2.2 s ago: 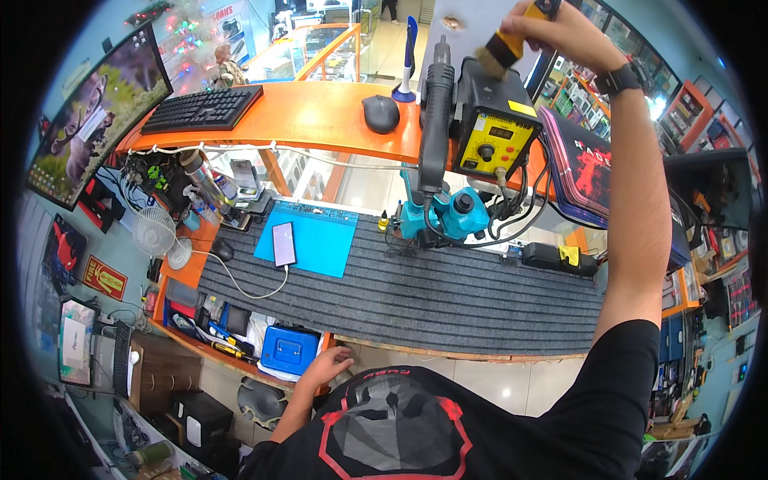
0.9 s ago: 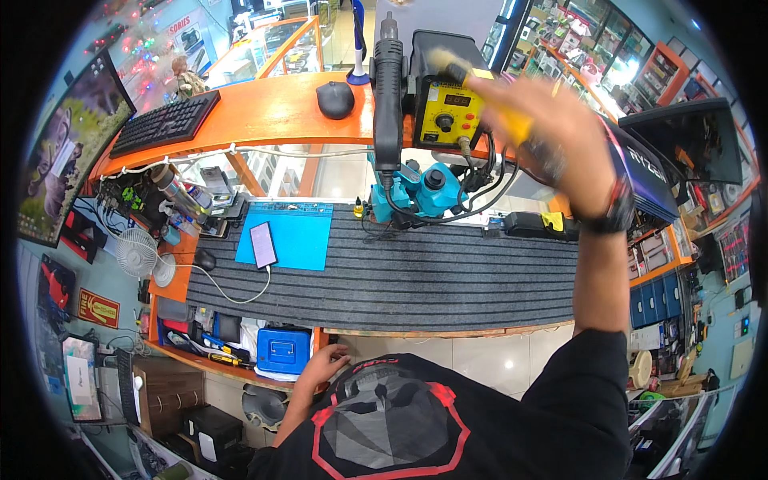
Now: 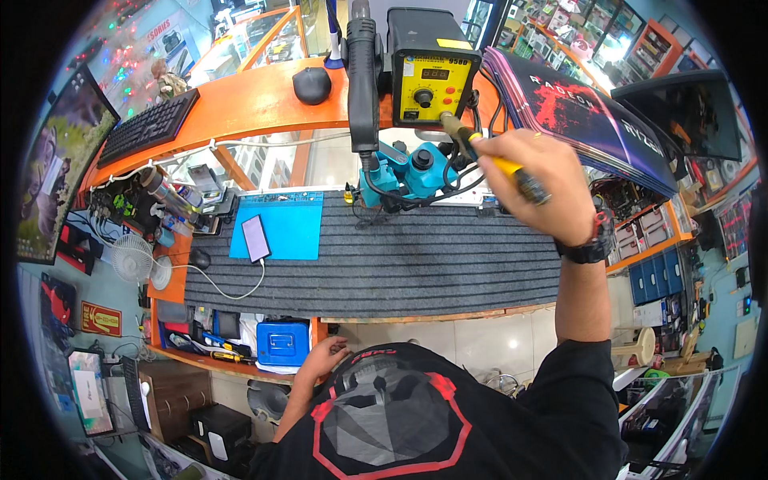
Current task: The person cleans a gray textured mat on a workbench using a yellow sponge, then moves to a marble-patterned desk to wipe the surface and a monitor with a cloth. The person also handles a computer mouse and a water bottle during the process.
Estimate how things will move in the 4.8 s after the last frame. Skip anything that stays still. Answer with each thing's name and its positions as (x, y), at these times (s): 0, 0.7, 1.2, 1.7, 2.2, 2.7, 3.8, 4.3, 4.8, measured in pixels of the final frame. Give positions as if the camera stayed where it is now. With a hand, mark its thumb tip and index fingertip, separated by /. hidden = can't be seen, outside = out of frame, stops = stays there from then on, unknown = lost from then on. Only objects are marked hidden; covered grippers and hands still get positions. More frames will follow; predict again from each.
yellow-handled paintbrush: (494, 156) (468, 164) (724, 170) (610, 111) (617, 110) (678, 175) (529, 264) (497, 258) hidden
left hand: (349, 351)/(345, 341) (347, 350)/(345, 340) (361, 342)/(357, 334) (403, 334)/(397, 326) (417, 334)/(410, 325) (451, 320)/(442, 314) (555, 267)/(550, 263) (495, 258)/(484, 253) (632, 289)/(628, 287)
right hand: (487, 165)/(483, 141) (499, 171)/(495, 151) (717, 162)/(727, 160) (664, 130)/(674, 119) (661, 143)/(665, 136) (684, 181)/(686, 178) (602, 254)/(592, 248) (603, 303)/(591, 302) (645, 318)/(641, 318)

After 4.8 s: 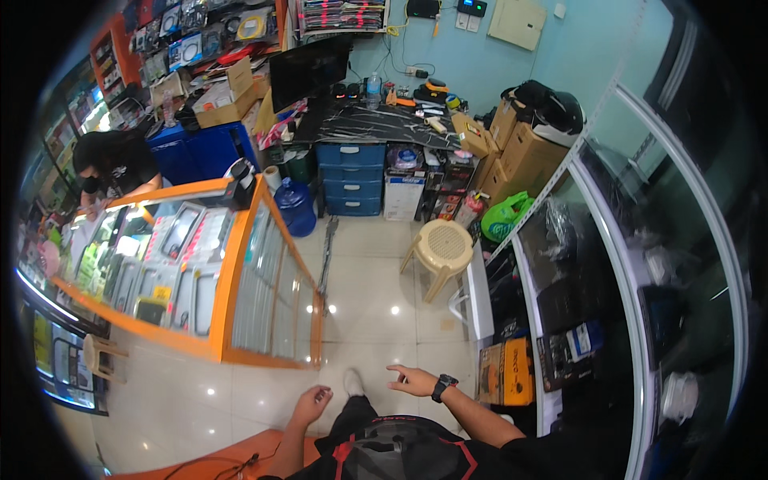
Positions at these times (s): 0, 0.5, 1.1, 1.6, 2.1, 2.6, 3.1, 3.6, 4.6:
black cable with plug: hidden hidden hidden (344, 126) (346, 117) (385, 70) (408, 59) (393, 52) (378, 51)
small black adapter: hidden hidden hidden hidden (338, 121) (382, 77) (366, 105) (350, 133) (352, 143)
left hand: (332, 394)/(330, 391) (389, 236)/(384, 234) (342, 196)/(341, 201) (345, 128)/(344, 138) (336, 118)/(340, 121) (377, 74)/(384, 76) (361, 101)/(368, 109) (354, 133)/(347, 137) (359, 143)/(349, 143)
right hand: (391, 387)/(391, 369) (459, 360)/(467, 365) (410, 127)/(412, 121) (376, 89)/(376, 82) (378, 75)/(381, 68) (385, 63)/(383, 64) (410, 46)/(408, 47) (395, 39)/(394, 40) (392, 34)/(392, 35)

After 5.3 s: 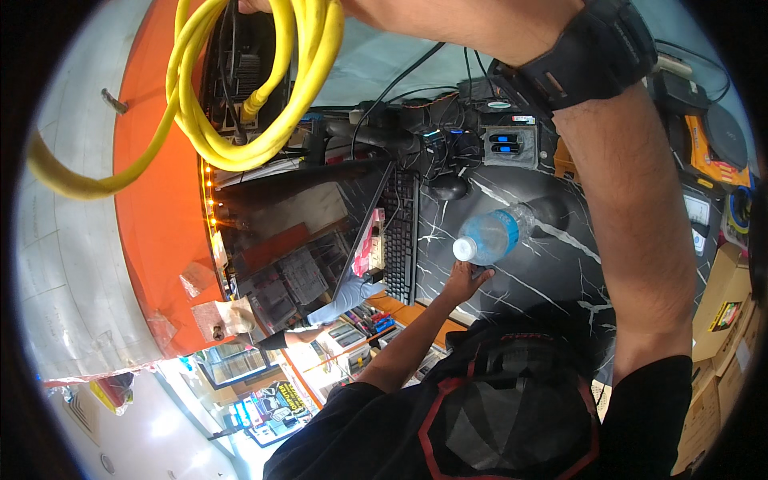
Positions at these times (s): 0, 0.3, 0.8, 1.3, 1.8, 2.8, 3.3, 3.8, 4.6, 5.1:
black cable with plug: (390, 86) (393, 78) (402, 72) (402, 69) (398, 73) (387, 102) stops
small black adapter: (479, 271) (478, 271) (479, 270) (479, 270) (479, 272) (476, 288) hidden hidden hidden hidden
left hand: (493, 275)/(477, 260) (492, 276)/(475, 261) (493, 274)/(476, 256) (491, 273)/(478, 254) (493, 275)/(475, 252) (480, 296)/(476, 297) (470, 324)/(466, 325) (460, 345)/(461, 349) (486, 379)/(488, 382) (477, 394)/(479, 398)
right hand: outside outside outside outside outside (592, 292)/(603, 257) (509, 331)/(519, 302) (296, 459)/(288, 456) (427, 390)/(410, 379) (471, 365)/(471, 347)

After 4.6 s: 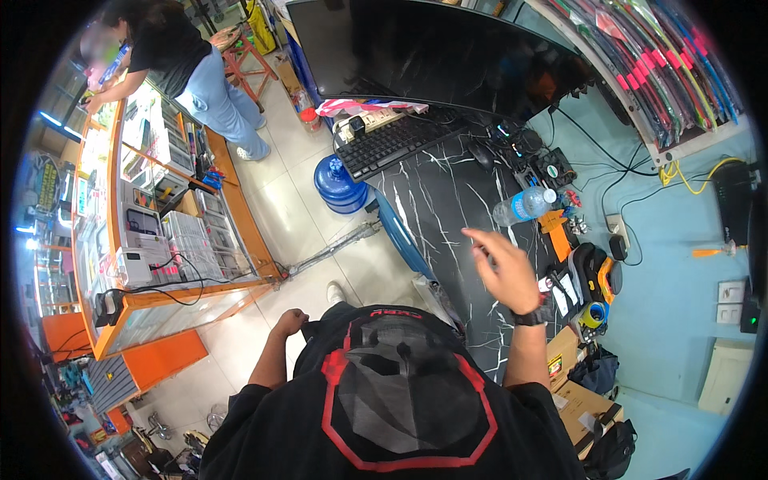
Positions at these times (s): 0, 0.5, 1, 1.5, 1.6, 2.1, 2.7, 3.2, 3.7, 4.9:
left hand: (309, 316)/(304, 321) (272, 328)/(270, 334) (286, 307)/(285, 312) (289, 335)/(287, 340) (285, 339)/(283, 344) (292, 282)/(288, 288) (283, 190)/(286, 197) (350, 69)/(356, 74) (406, 114)/(418, 117) (310, 75)/(317, 76)
right hand: (480, 255)/(470, 234) (402, 278)/(404, 262) (438, 230)/(439, 217) (469, 175)/(480, 153) (465, 179)/(477, 158) (460, 176)/(472, 159) (423, 199)/(424, 193) (504, 161)/(501, 164) outside/(434, 23) (468, 57)/(477, 57)

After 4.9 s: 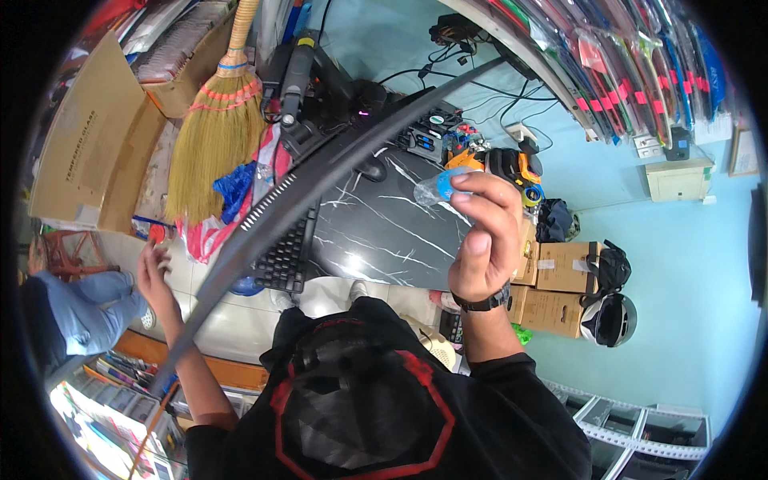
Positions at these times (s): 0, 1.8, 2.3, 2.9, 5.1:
black computer mouse: (371, 168) (371, 168) (300, 136) (367, 167) (367, 167)
left hand: (152, 253)/(155, 240) (347, 239)/(342, 237) (350, 239)/(346, 237) (350, 240)/(345, 238) (344, 237)/(338, 240)
right hand: (472, 238)/(456, 200) (363, 215)/(362, 211) (296, 156)/(288, 139) (342, 202)/(339, 193) (555, 67)/(553, 59)

